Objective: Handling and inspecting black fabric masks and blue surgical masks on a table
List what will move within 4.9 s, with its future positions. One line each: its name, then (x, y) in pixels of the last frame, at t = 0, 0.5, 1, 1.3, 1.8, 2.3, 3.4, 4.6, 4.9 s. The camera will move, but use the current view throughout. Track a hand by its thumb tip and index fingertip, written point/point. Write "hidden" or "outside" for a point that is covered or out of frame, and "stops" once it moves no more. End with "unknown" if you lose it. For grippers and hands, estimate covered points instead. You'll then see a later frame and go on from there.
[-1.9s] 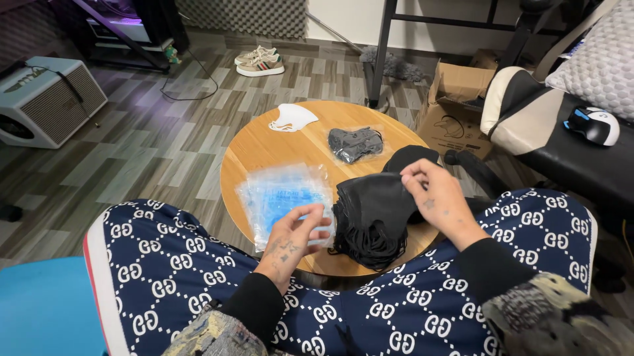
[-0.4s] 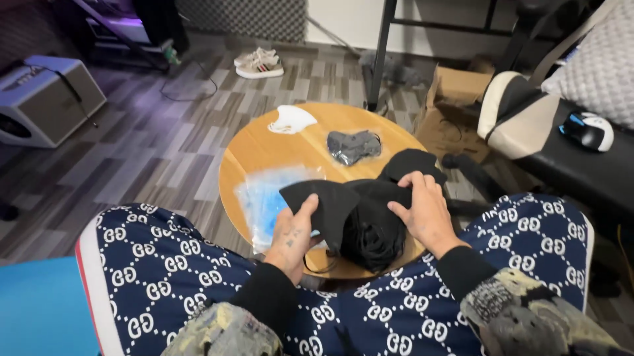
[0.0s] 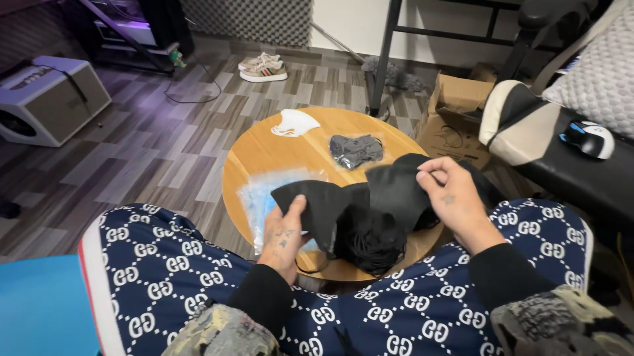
black fabric mask stack: (315, 206) (321, 209) (331, 211) (338, 210) (342, 209) (338, 212) (325, 211) (339, 216) (345, 217)
black fabric mask: (398, 191) (332, 208) (336, 208) hidden hidden hidden hidden hidden hidden
black fabric mask: hidden hidden hidden hidden hidden hidden (382, 201) (344, 214) hidden
left hand: (306, 191)/(299, 196) (319, 189)/(330, 200) (306, 155)/(319, 183) (321, 178)/(321, 187) (307, 183)/(312, 175) (336, 196)/(341, 210) (323, 192)/(313, 205) (316, 165)/(328, 188) (331, 185)/(327, 199)
right hand: (419, 177)/(418, 170) (356, 192)/(357, 189) (351, 190)/(355, 184) (348, 183)/(343, 188) (357, 185)/(349, 195) (347, 187)/(341, 196) (399, 185)/(399, 179) (353, 194)/(354, 190) (360, 198)/(355, 204)

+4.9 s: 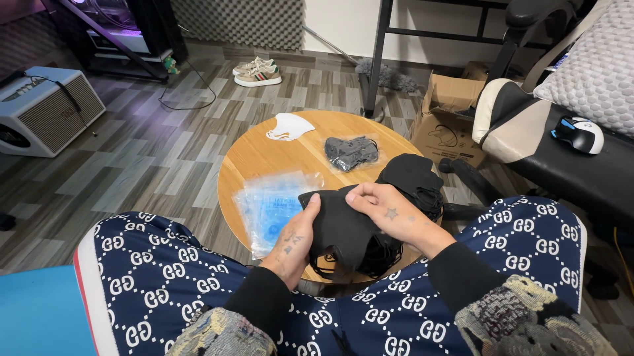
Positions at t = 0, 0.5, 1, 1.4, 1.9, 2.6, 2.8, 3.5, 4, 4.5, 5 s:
black fabric mask stack: (339, 220) (340, 219) (342, 216) (325, 215) (316, 214) (316, 210) (315, 207) (322, 214) (335, 215) (341, 215) (340, 217)
black fabric mask: hidden hidden hidden hidden (365, 202) (381, 197) (393, 192) (336, 213) hidden hidden hidden
left hand: (323, 188)/(322, 202) (305, 189)/(317, 184) (320, 181)/(333, 194) (324, 202)/(324, 213) (313, 202)/(311, 213) (311, 199)/(308, 211) (311, 198)/(310, 211) (341, 196)/(338, 217) (323, 186)/(328, 207) (304, 185)/(316, 180) (298, 181)/(321, 179)
right hand: (354, 200)/(349, 206) (352, 196)/(344, 212) (345, 189)/(341, 206) (358, 190)/(356, 192) (375, 219)/(385, 187) (395, 180)/(393, 174) (406, 175)/(402, 171) (344, 199)/(348, 193) (350, 192)/(350, 183) (353, 188)/(341, 200) (350, 190)/(340, 204)

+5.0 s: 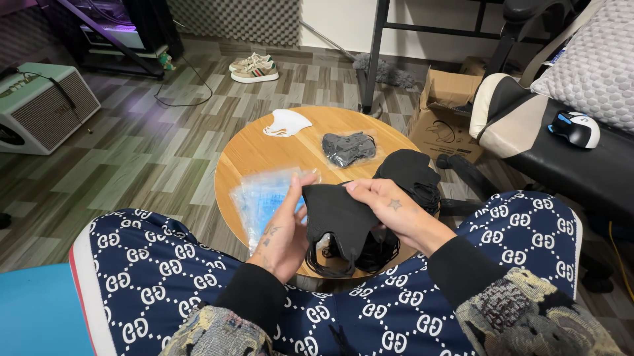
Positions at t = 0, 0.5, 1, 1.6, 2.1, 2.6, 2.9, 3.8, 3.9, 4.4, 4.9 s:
black fabric mask stack: (337, 214) (332, 209) (318, 206) (322, 203) (311, 199) (323, 208) (333, 209) (337, 213) (335, 211) (325, 212) (316, 212)
black fabric mask: hidden hidden (364, 197) (369, 196) (364, 209) (335, 210) hidden hidden hidden hidden hidden
left hand: (294, 178)/(318, 176) (327, 201)/(330, 210) (310, 201)/(309, 206) (313, 198)/(311, 203) (314, 194)/(323, 204) (332, 193)/(339, 206) (300, 167)/(337, 191) (299, 181)/(314, 175) (292, 174)/(312, 170) (319, 207)/(318, 216) (309, 206)/(310, 215)
right hand: (347, 186)/(337, 200) (358, 178)/(353, 179) (374, 218)/(382, 185) (381, 195)/(383, 186) (376, 186)/(367, 192) (349, 198)/(350, 193) (350, 192)/(352, 188) (349, 189)/(342, 207) (350, 187)/(342, 204) (356, 183)/(350, 195) (369, 219)/(379, 184)

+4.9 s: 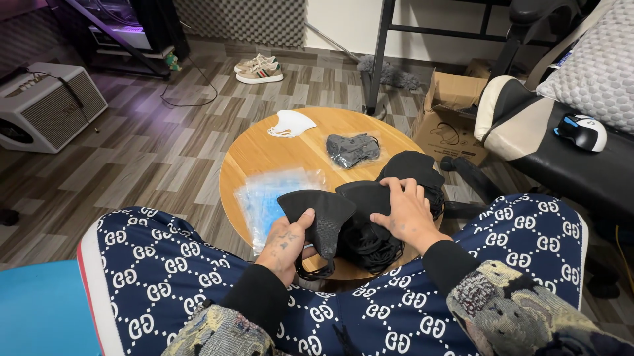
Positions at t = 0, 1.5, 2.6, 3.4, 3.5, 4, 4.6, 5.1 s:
black fabric mask stack: (321, 213) (326, 209) (348, 209) (347, 215) (345, 215) (323, 208) stops
black fabric mask: (366, 199) (339, 212) hidden hidden hidden hidden hidden hidden
left hand: (314, 207)/(315, 216) (337, 196)/(342, 212) (307, 182)/(322, 173) (325, 179)/(339, 195) (346, 188)/(342, 211) (319, 198)/(321, 213) (318, 199)/(316, 212) (317, 198)/(313, 211)
right hand: (374, 220)/(384, 186) (352, 194)/(355, 190) (361, 186)/(353, 199) (350, 186)/(342, 200) (352, 187)/(343, 199) (379, 196)/(382, 185) (381, 215)/(394, 188) (395, 195)/(398, 188)

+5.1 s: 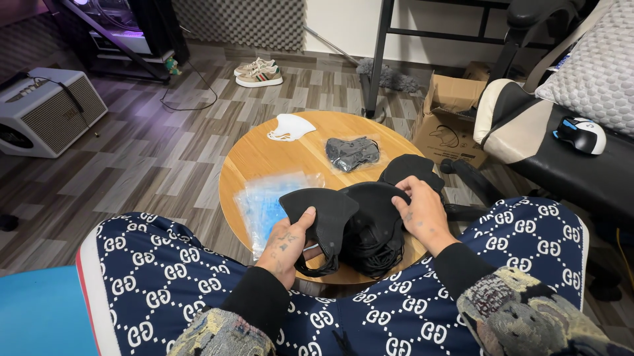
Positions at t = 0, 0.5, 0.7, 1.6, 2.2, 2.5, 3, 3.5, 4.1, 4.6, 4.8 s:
black fabric mask stack: (323, 213) (323, 211) (319, 211) (337, 217) (343, 215) (339, 217) (340, 216) (324, 210) (325, 212) (323, 210) (320, 208)
black fabric mask: (374, 201) (389, 191) (384, 198) (341, 214) hidden hidden hidden hidden hidden hidden hidden
black fabric mask: hidden hidden hidden hidden hidden hidden hidden (370, 200) (370, 200) (384, 195) (398, 195)
left hand: (317, 203)/(313, 216) (316, 203)/(320, 215) (314, 204)/(319, 215) (308, 172)/(330, 198) (298, 186)/(308, 176) (302, 189)/(316, 181) (340, 208)/(338, 223) (320, 205)/(318, 217) stops
right hand: (395, 200)/(398, 192) (407, 179)/(408, 173) (400, 177)/(393, 173) (352, 197)/(356, 185) (348, 188)/(344, 203) (349, 195)/(335, 209) (349, 190)/(339, 199) (375, 218)/(385, 190) (378, 213)/(391, 188) (403, 175)/(401, 173) (414, 170)/(407, 170)

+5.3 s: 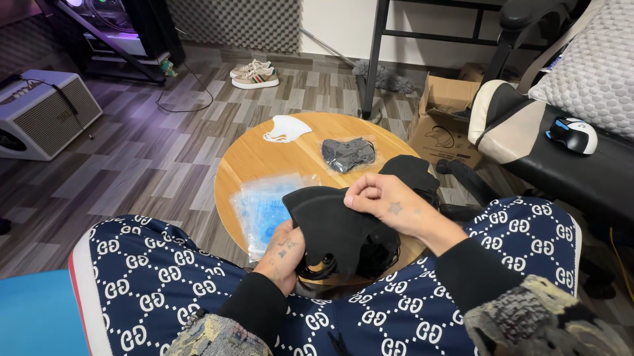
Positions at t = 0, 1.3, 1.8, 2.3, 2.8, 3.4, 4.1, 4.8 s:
black fabric mask stack: (317, 217) (331, 221) (332, 224) (314, 220) (313, 218) (311, 214) (318, 219) (332, 223)
black fabric mask: hidden hidden hidden (360, 203) (360, 203) (390, 204) (330, 219) (334, 222)
left hand: (328, 207)/(327, 215) (291, 192)/(309, 185) (316, 196)/(326, 208) (305, 210)/(302, 220) (308, 209)/(303, 218) (304, 206)/(303, 213) (327, 206)/(331, 215) (324, 202)/(326, 205)
right hand: (348, 203)/(349, 199) (341, 197)/(330, 214) (338, 197)/(336, 214) (368, 210)/(376, 190) (373, 215)/(387, 190) (403, 183)/(395, 181) (344, 204)/(348, 200) (344, 195)/(338, 205)

